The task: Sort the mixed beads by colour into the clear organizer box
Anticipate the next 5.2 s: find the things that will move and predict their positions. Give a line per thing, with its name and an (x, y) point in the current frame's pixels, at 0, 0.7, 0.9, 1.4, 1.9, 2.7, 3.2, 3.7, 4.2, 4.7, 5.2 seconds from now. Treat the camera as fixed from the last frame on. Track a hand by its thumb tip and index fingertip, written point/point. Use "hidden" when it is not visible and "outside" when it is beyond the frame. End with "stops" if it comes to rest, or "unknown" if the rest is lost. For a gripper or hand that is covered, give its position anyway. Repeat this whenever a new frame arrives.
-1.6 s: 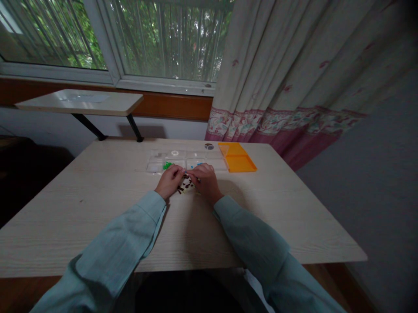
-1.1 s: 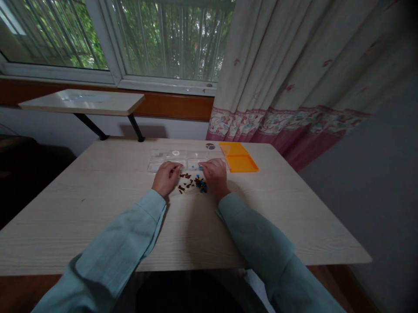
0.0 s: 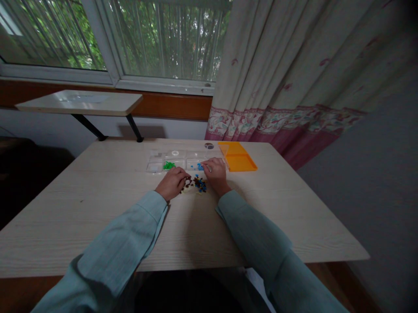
left hand: (185, 179)/(192, 177) (195, 175)/(197, 173) (195, 175)/(196, 174) (193, 175)/(193, 176) (193, 177)/(194, 176) (193, 178)/(192, 176) (190, 176)/(191, 177) (189, 177)/(190, 177) (188, 176)/(189, 176) (191, 177)/(190, 178) (193, 176)/(190, 178)

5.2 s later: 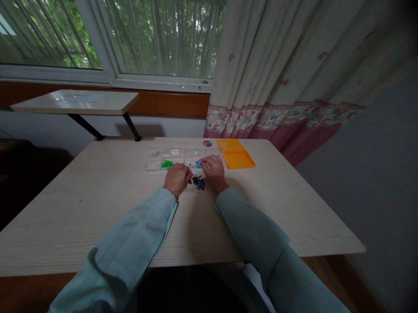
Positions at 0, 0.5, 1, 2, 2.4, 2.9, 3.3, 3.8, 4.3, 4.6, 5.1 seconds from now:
left hand: (191, 174)/(189, 176) (187, 169)/(186, 169) (188, 168)/(187, 169) (187, 167)/(187, 168) (189, 168)/(189, 170) (192, 176)/(199, 174) (190, 176)/(194, 174) (190, 177)/(191, 174) (191, 175)/(190, 175) (191, 172)/(189, 173) (188, 166)/(186, 167)
right hand: (201, 162)/(200, 162) (199, 163)/(198, 163) (191, 171)/(190, 168) (203, 162)/(201, 161) (204, 161)/(200, 160) (203, 161)/(200, 160) (203, 161)/(200, 160) (203, 161)/(200, 160) (203, 161)/(200, 160) (203, 161)/(200, 160) (192, 170)/(189, 165)

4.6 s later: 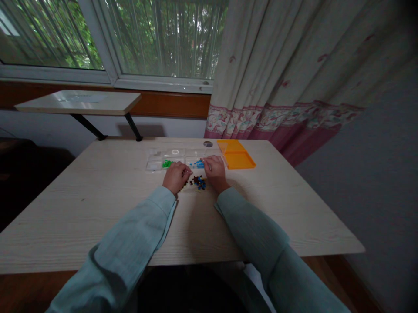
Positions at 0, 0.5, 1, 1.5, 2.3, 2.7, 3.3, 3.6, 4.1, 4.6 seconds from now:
left hand: (191, 172)/(190, 173) (188, 166)/(187, 167) (190, 167)/(190, 169) (193, 172)/(194, 172) (198, 182)/(199, 181) (199, 178)/(199, 178) (197, 175)/(197, 175) (194, 170)/(192, 166) (189, 164)/(187, 161) (188, 165)/(188, 163)
right hand: (204, 161)/(201, 160) (193, 170)/(190, 165) (192, 170)/(192, 168) (205, 161)/(205, 161) (204, 160)/(204, 160) (205, 160)/(203, 161) (204, 160)/(203, 161) (201, 162)/(200, 161) (193, 168)/(191, 164) (205, 160)/(203, 160)

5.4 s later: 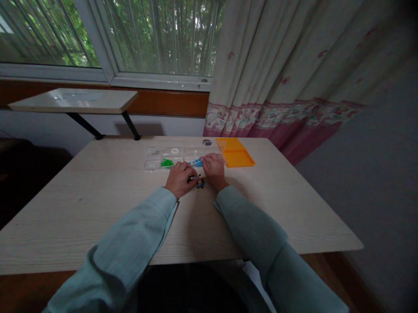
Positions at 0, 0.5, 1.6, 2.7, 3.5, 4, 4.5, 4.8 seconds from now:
left hand: (198, 179)/(196, 175) (198, 179)/(197, 177) (200, 180)/(197, 178) (198, 182)/(198, 178) (197, 181)/(196, 179) (198, 176)/(196, 177) (201, 181)/(201, 181) (208, 219)/(209, 211)

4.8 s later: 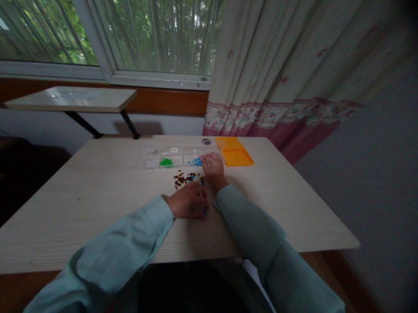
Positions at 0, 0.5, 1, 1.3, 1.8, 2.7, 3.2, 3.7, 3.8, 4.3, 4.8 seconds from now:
left hand: (207, 219)/(208, 210) (203, 197)/(199, 195) (181, 164)/(182, 169) (182, 164)/(183, 169) (183, 164)/(183, 172) (181, 165)/(185, 167) (193, 178)/(192, 174) (190, 178)/(192, 176) (192, 178)/(192, 176) (194, 178)/(192, 177) (187, 169)/(186, 169)
right hand: (202, 160)/(200, 159) (202, 160)/(200, 159) (190, 167)/(187, 164) (185, 170)/(183, 166) (186, 170)/(184, 168) (204, 157)/(202, 157) (204, 156)/(202, 157) (204, 157)/(202, 158) (204, 157)/(202, 158) (203, 157)/(201, 158) (197, 161)/(195, 161)

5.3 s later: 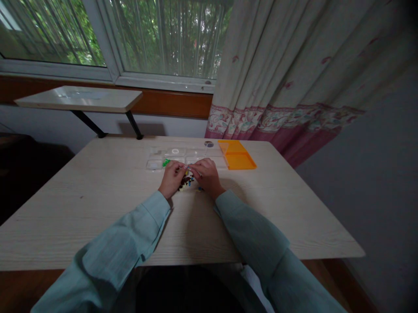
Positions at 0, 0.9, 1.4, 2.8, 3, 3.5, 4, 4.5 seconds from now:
light blue bead: hidden (189, 184) (189, 184) (187, 171) (183, 169) (186, 169) (191, 166) (203, 160)
left hand: (186, 167)/(186, 169) (184, 168)/(186, 169) (190, 187)/(190, 182) (186, 170)/(184, 170) (183, 167)/(181, 168) stops
right hand: (190, 170)/(188, 167) (205, 160)/(203, 160) (206, 159)/(204, 159) (201, 162)/(200, 161) (191, 169)/(190, 164) (190, 170)/(187, 168) (194, 167)/(193, 167) (204, 161)/(202, 161)

